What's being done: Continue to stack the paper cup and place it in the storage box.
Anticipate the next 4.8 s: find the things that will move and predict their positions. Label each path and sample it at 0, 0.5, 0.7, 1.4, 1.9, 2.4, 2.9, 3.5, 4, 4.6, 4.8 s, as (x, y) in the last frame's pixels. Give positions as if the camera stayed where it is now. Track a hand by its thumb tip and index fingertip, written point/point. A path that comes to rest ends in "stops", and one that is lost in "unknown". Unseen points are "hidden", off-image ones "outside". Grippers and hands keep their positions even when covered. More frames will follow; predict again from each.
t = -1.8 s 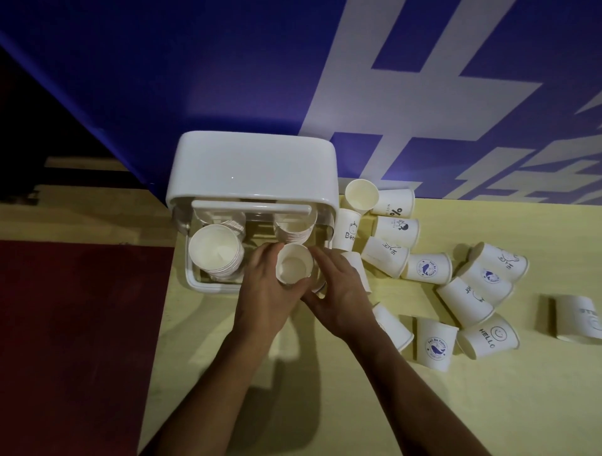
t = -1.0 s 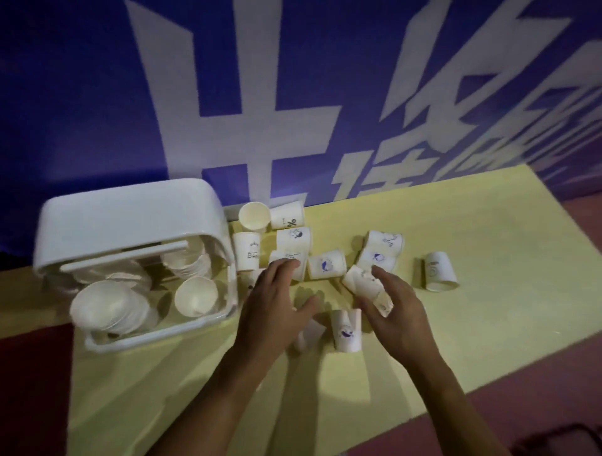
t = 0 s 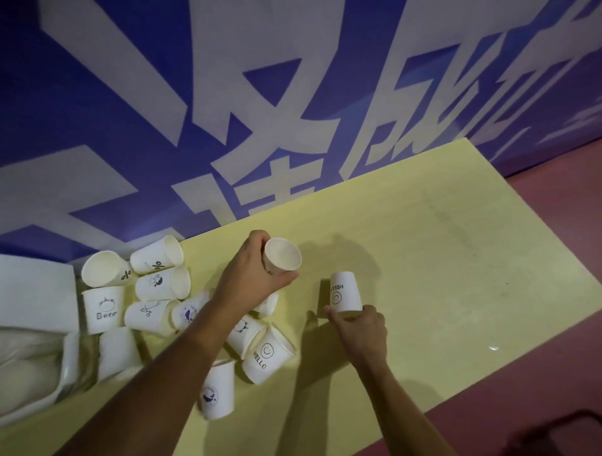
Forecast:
white paper cup with Beer cartoon: (280, 257) (115, 328) outside outside outside outside (1, 388) stops
white HELLO smiley paper cup: (344, 292) (248, 295) (93, 348) outside outside hidden hidden hidden hidden hidden hidden
white paper cup with blue logo: (267, 304) (267, 304) (267, 304) (267, 304) (267, 304) (267, 304) (267, 304) (267, 304) (259, 299) (265, 272) (231, 296)
left hand: (297, 275)/(271, 245) (122, 357)/(102, 309) outside outside outside outside outside outside (243, 313)/(248, 273) (273, 293)/(252, 261) (228, 297)/(216, 278)
right hand: (324, 308)/(355, 315) (240, 320)/(273, 269) (79, 385)/(112, 313) outside outside outside (11, 394)/(13, 362) (53, 389)/(55, 359) (271, 345)/(269, 325) (266, 336)/(284, 359) (263, 333)/(269, 365)

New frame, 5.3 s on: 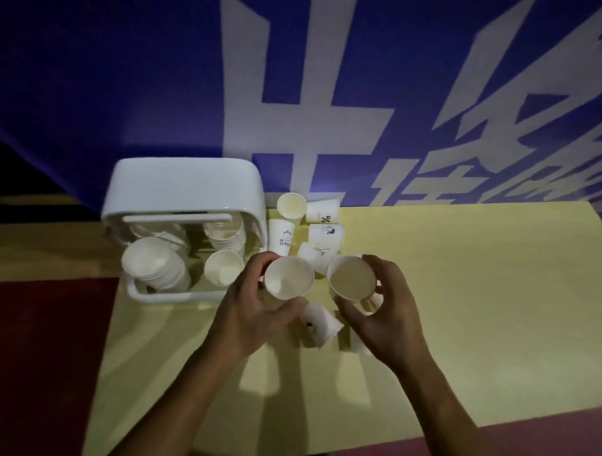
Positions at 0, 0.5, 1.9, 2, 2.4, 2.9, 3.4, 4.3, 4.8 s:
white paper cup with blue logo: (288, 279) (189, 270) hidden hidden hidden hidden hidden hidden hidden
white HELLO smiley paper cup: (353, 279) (232, 271) (222, 265) stops
white paper cup with Beer cartoon: (317, 257) (317, 257) (317, 257) (317, 257) (317, 257) (317, 257) (320, 259) (283, 244) (229, 266)
left hand: (302, 301)/(283, 262) (200, 287)/(174, 252) (194, 261)/(202, 244) (200, 265)/(208, 245) (202, 271)/(212, 248) (234, 277)/(238, 256) (320, 274)/(331, 242) (309, 255)/(277, 224) (251, 271)/(217, 240)
right hand: (338, 301)/(361, 263) (209, 296)/(246, 258) (199, 282)/(227, 248) (201, 281)/(228, 248) (207, 280)/(232, 247) (276, 271)/(295, 247) (376, 267)/(382, 249) (278, 222)/(294, 196) (283, 215)/(304, 185)

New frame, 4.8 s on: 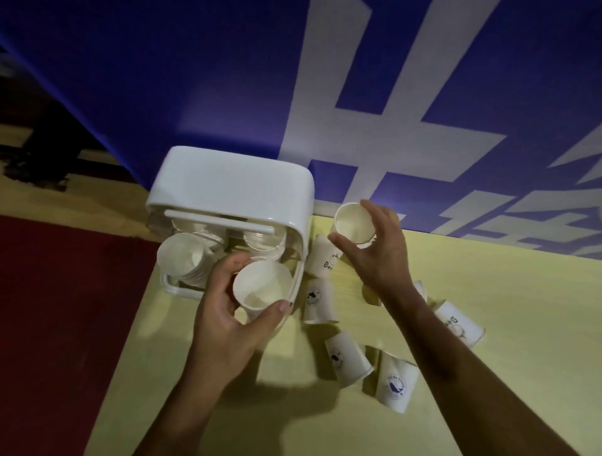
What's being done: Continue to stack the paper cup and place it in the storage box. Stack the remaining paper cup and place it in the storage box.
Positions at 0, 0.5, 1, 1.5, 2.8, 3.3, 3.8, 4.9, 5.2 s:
white paper cup with Beer cartoon: (262, 289) (200, 298) (177, 309) (191, 307) (257, 278) stops
white paper cup with percent sign: (355, 226) (269, 273) (251, 278) (252, 278) hidden hidden hidden hidden hidden
white paper cup with percent sign: (377, 231) (377, 231) (377, 231) (377, 231) (377, 231) (377, 231) (384, 238) (295, 274) (215, 299)
white paper cup with dark logo: (374, 261) (374, 261) (374, 261) (374, 261) (374, 261) (374, 261) (374, 261) (360, 284) (314, 289)
left hand: (284, 305)/(254, 259) (213, 322)/(192, 265) (182, 334)/(173, 279) (201, 334)/(185, 277) (270, 300)/(254, 251) (384, 290)/(383, 244) (392, 248)/(396, 219) (312, 302)/(284, 250) (228, 330)/(208, 270)
right hand: (331, 236)/(362, 204) (240, 291)/(282, 247) (219, 293)/(262, 258) (239, 286)/(269, 260) (274, 279)/(279, 258) (415, 304)/(417, 290) (447, 293)/(448, 277) (362, 304)/(380, 277) (302, 310)/(335, 266)

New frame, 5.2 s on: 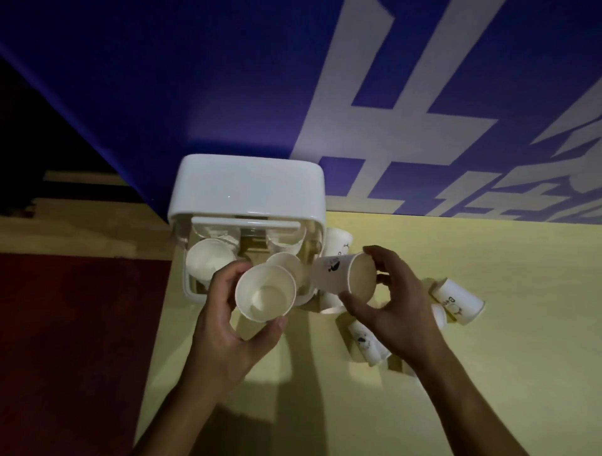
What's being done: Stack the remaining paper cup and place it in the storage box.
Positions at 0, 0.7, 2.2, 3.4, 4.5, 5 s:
white paper cup with percent sign: (265, 293) (210, 310) (290, 272) (284, 271) stops
white paper cup with dark logo: (344, 275) (292, 272) hidden hidden hidden hidden
white paper cup with blue whale logo: (437, 317) (437, 317) (437, 317) (433, 320) (423, 290) (325, 298)
white paper cup with Beer cartoon: (458, 301) (458, 301) (458, 301) (458, 301) (467, 282) (422, 285)
left hand: (285, 319)/(255, 267) (222, 336)/(199, 287) (303, 289)/(281, 250) (448, 323)/(440, 287) (458, 308)/(430, 276) (349, 320)/(322, 278)
right hand: (341, 295)/(364, 250) (269, 290)/(296, 253) (307, 277)/(303, 256) (492, 330)/(487, 314) (462, 313)/(491, 280) (418, 301)/(443, 266)

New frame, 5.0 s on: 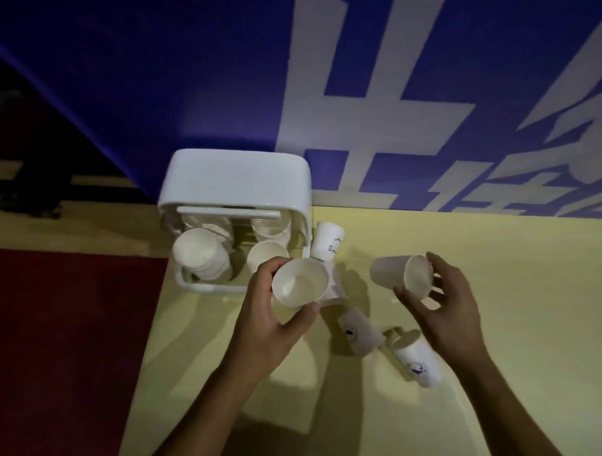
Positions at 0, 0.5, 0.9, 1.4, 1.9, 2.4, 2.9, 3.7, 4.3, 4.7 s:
white paper cup with blue whale logo: (300, 284) (208, 285) (209, 278) (249, 254) (270, 259) stops
white paper cup with Beer cartoon: (403, 275) (266, 249) (261, 258) hidden hidden hidden hidden hidden hidden hidden
white paper cup with blue whale logo: (361, 332) (361, 332) (361, 332) (361, 332) (361, 332) (361, 332) (363, 335) (345, 346) (259, 319) (211, 280)
white paper cup with blue whale logo: (417, 358) (417, 358) (417, 358) (417, 358) (417, 358) (417, 358) (417, 358) (407, 352) (368, 326) (292, 245)
left hand: (318, 303)/(294, 263) (218, 305)/(196, 263) (215, 296)/(197, 258) (258, 275)/(233, 230) (279, 276)/(260, 234) (279, 281)/(254, 233) (362, 359)/(370, 316) (369, 383)/(347, 341) (260, 352)/(246, 304) (212, 302)/(187, 264)
right hand: (398, 290)/(426, 255) (254, 268)/(287, 228) (247, 268)/(273, 239) (268, 249)/(268, 229) (284, 257)/(283, 240) (288, 260)/(294, 242) (423, 344)/(430, 325) (401, 376)/(429, 336) (342, 327)/(373, 299) (261, 260)/(293, 227)

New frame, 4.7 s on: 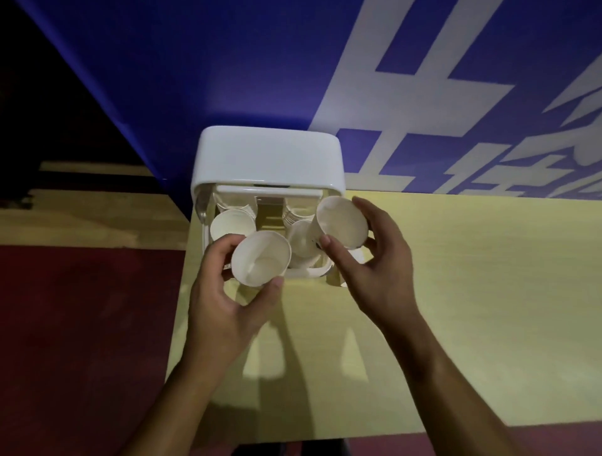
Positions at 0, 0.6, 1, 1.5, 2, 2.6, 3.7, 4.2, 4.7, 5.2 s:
white paper cup with blue whale logo: (261, 260) (272, 238) (296, 218) (310, 234) (306, 238) (307, 239) (307, 239) (307, 239) hidden hidden
white paper cup with blue whale logo: (339, 224) (309, 238) hidden hidden hidden hidden hidden hidden hidden hidden
white paper cup with blue whale logo: (352, 264) hidden hidden hidden hidden (353, 256) (345, 298) (268, 298) (236, 281) (255, 258)
white paper cup with Beer cartoon: (351, 221) (351, 221) (351, 221) (351, 221) (351, 221) (351, 221) (371, 221) (364, 244) (310, 232) (307, 236)
left hand: (280, 278)/(250, 241) (294, 252)/(258, 221) (323, 237)/(284, 203) (326, 250)/(302, 212) (325, 260)/(301, 218) (360, 282)/(373, 251) (384, 296)/(346, 286) (293, 305)/(264, 273) (259, 296)/(224, 255) (277, 272)/(241, 234)
right hand: (326, 236)/(353, 203) (298, 251)/(317, 220) (353, 209)/(344, 191) (322, 227)/(321, 211) (320, 233)/(319, 216) (417, 240)/(406, 241) (366, 213)/(380, 206) (352, 263)/(378, 216) (297, 249)/(323, 212) (295, 246)/(318, 217)

